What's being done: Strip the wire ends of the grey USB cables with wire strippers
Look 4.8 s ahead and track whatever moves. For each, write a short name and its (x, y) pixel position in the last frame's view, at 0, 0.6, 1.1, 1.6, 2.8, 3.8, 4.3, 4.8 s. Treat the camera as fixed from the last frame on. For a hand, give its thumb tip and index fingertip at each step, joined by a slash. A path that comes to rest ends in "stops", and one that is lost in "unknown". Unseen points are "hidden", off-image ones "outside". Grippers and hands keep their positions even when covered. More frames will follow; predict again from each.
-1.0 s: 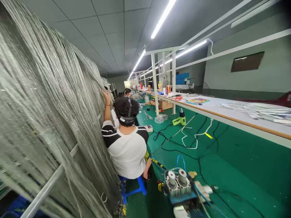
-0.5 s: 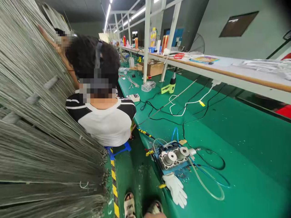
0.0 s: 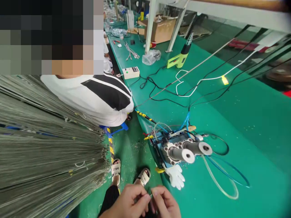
grey USB cable with exposed wire ends: (150, 194) (143, 167) (155, 149) (156, 149) (156, 147) stops
left hand: (151, 194)/(146, 207) (143, 170)/(139, 178) (156, 150)/(153, 155) (157, 152)/(154, 155) (157, 150)/(152, 153) stops
right hand: (154, 188)/(151, 197) (147, 164)/(144, 169) (195, 201)/(201, 203) (194, 203)/(196, 201) (194, 204)/(197, 202) stops

